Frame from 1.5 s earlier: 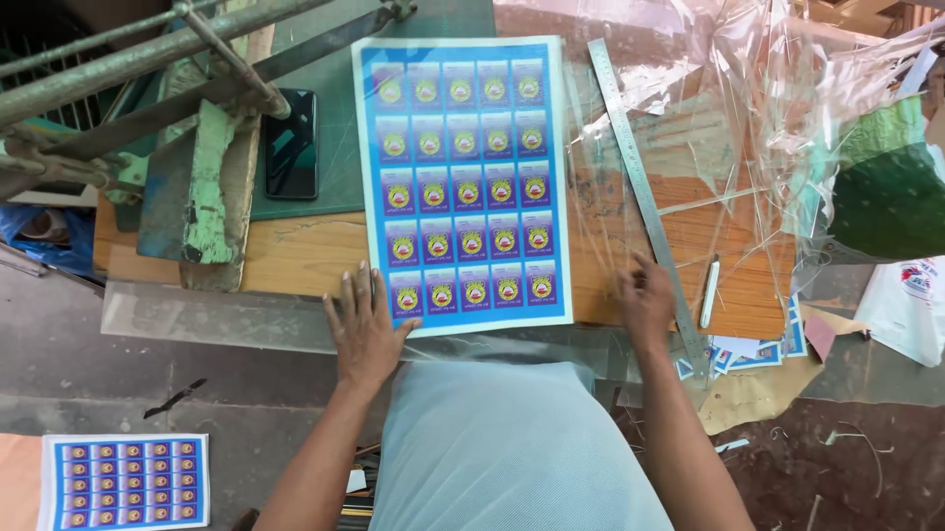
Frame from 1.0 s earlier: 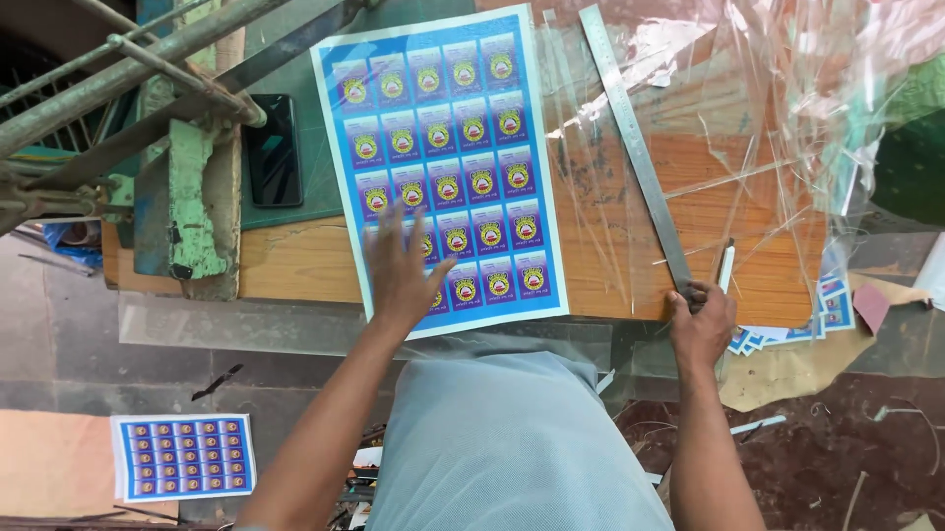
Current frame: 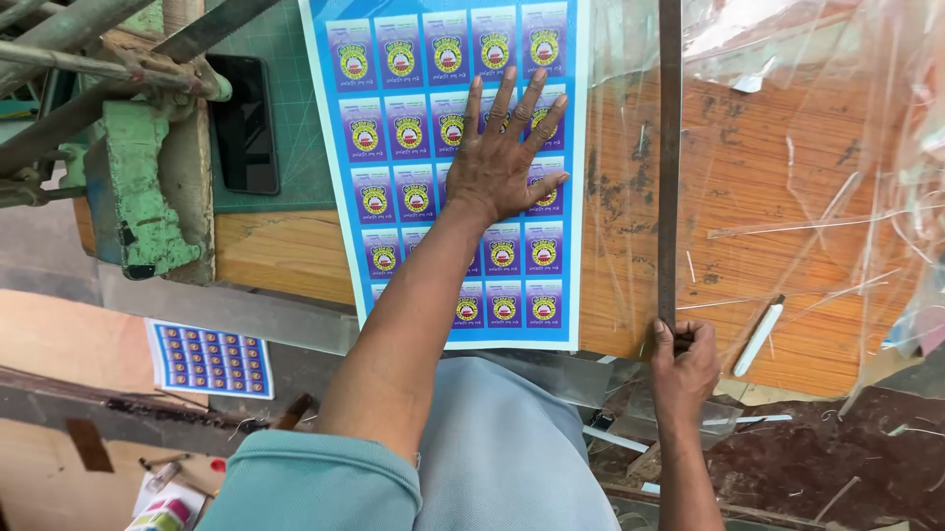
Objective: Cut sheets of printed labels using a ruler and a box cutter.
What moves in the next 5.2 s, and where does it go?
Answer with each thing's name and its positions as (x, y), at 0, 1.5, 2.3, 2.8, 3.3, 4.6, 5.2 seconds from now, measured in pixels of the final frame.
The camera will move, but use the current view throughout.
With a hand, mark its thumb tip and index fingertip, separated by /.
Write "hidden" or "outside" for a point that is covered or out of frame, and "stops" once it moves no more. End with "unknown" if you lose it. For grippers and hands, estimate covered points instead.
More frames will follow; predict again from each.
long steel ruler: (669, 140) (583, 194) (577, 175) (580, 192) (577, 199) (579, 191) (576, 186)
white box cutter: (759, 336) (759, 336) (759, 336) (759, 336) (759, 336) (759, 336) (782, 342)
left hand: (567, 177)/(562, 96) (584, 161)/(569, 57) (581, 161)/(572, 55) (579, 163)/(573, 58) (579, 164)/(570, 58) (569, 173)/(572, 24) (572, 178)/(569, 29)
right hand: (655, 322)/(676, 332) (566, 344)/(588, 331) (556, 342)/(575, 333) (559, 347)/(579, 337) (560, 346)/(579, 336) (587, 350)/(603, 338) (762, 356)/(778, 360)

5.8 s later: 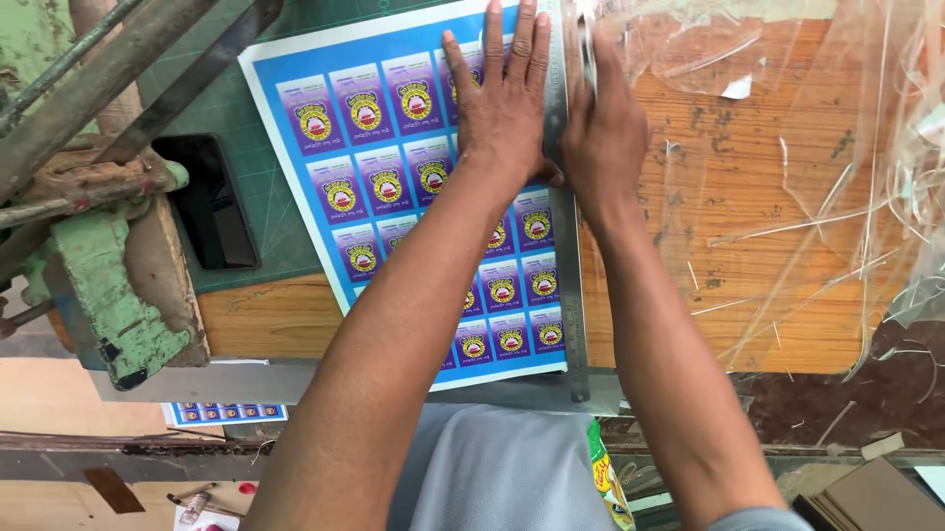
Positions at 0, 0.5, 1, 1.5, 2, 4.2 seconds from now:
blue sheet of purple labels: (431, 202) (424, 200) (417, 201) (424, 200) (426, 199) (428, 176)
white box cutter: (588, 56) (549, 21) (552, 29) (562, 60) (574, 132) (612, 394)
left hand: (553, 186)/(538, 15) (545, 180)/(541, 14) (545, 181)/(542, 15) (547, 181)/(544, 13) (547, 172)/(542, 13) (561, 128)/(522, 76)
right hand: (585, 83)/(601, 33) (561, 37)/outside (563, 32)/outside (567, 76)/(572, 29) (571, 150)/(574, 106) (600, 396)/(606, 365)

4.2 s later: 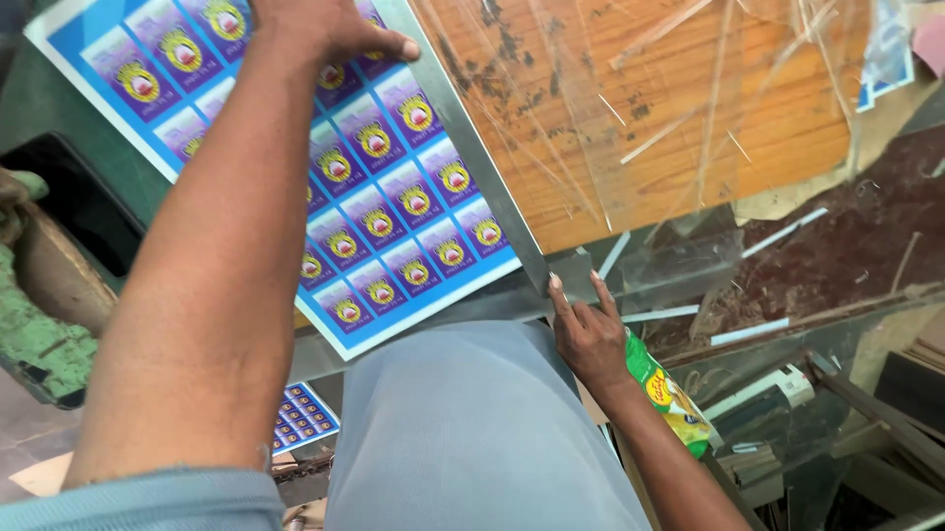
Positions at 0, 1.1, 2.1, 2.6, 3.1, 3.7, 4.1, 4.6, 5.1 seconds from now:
blue sheet of purple labels: (307, 148) (345, 135) (296, 214) (430, 313) (609, 111) outside outside (845, 85) (845, 85)
long steel ruler: (450, 111) (426, 55) (427, 51) (355, 93) stops
white box cutter: (560, 295) (622, 235) stops
left hand: (408, 50)/(358, 17) (301, 262)/(278, 253) (185, 372)/(196, 351) outside (390, 245)/(393, 235) (477, 236)/(416, 163) (489, 267)/(424, 195) (514, 282)/(446, 212) (479, 307)/(451, 260)
right hand: (564, 307)/(550, 272) (524, 283)/(541, 236) (545, 248)/(566, 231) (575, 303)/(541, 279) (730, 321)/(732, 310) (913, 409)/(924, 403) (923, 297)/(930, 290) (813, 240)/(824, 225) (662, 272)/(669, 249)

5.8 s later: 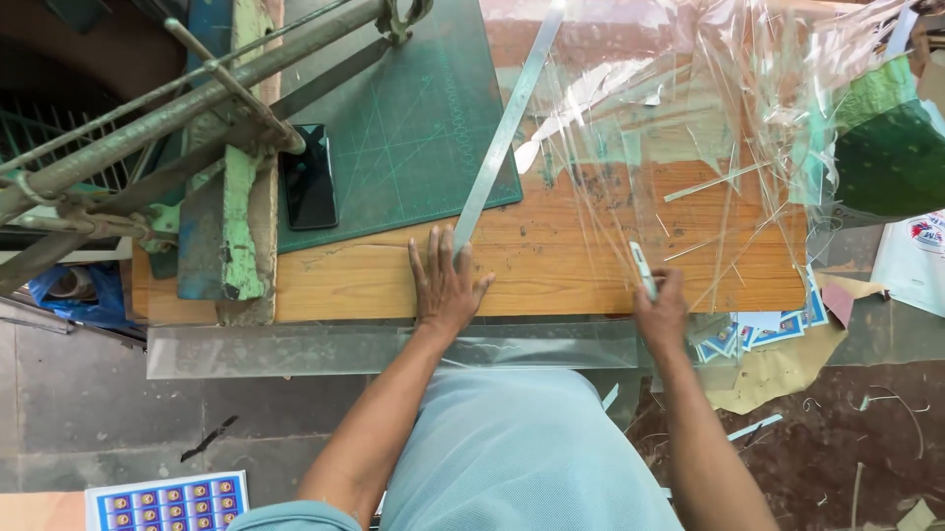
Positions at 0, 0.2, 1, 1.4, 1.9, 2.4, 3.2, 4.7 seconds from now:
long steel ruler: (495, 159) (487, 154) (485, 114) stops
white box cutter: (644, 273) (600, 249) (562, 217) (616, 229) (589, 209) (591, 222) (599, 217) (594, 207)
clear plastic offcut strips: hidden hidden (549, 168) (549, 168) (549, 168) (542, 167) (546, 171) (541, 106)
left hand: (494, 278)/(468, 242) (500, 251)/(487, 211) (505, 237)/(496, 195) (504, 239)/(497, 197) (508, 225)/(503, 187) (554, 199)/(564, 194) (554, 205)/(554, 206) (540, 94)/(539, 93)
right hand: (640, 284)/(654, 273) (600, 265)/(606, 241) (554, 226)/(568, 211) (617, 235)/(615, 212) (594, 219)/(585, 197) (596, 235)/(582, 215) (604, 234)/(595, 212) (600, 220)/(594, 202)

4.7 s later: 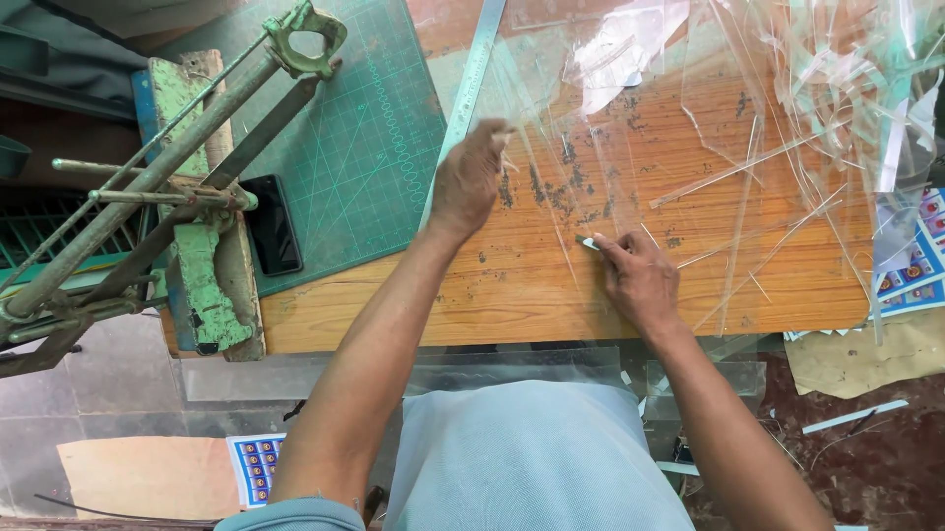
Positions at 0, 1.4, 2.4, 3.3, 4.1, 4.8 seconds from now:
white box cutter: (596, 248) (606, 235) (711, 240) stops
clear plastic offcut strips: (514, 140) (499, 145) (552, 296) (431, 229) (469, 248) (541, 206)
left hand: (501, 141)/(502, 136) (485, 132)/(478, 128) (546, 283)/(565, 271) (435, 245)/(440, 224) (452, 243)/(471, 241) (565, 216)/(579, 211)
right hand: (607, 259)/(597, 238) (615, 251)/(602, 226) (594, 336)/(584, 345) (908, 53)/(889, 78) (891, 91)/(871, 80) (624, 277)/(614, 209)

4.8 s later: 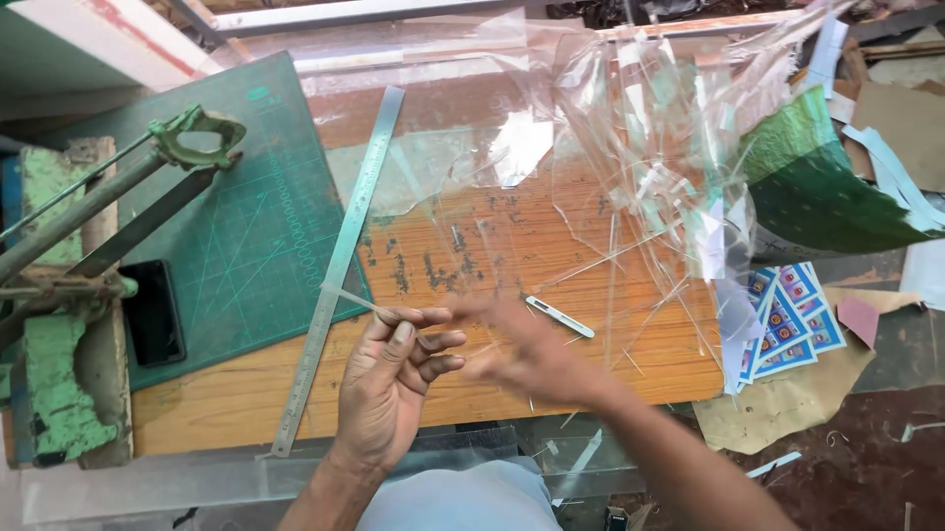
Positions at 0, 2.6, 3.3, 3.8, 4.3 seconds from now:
left hand: (402, 325)/(415, 319) outside outside unknown

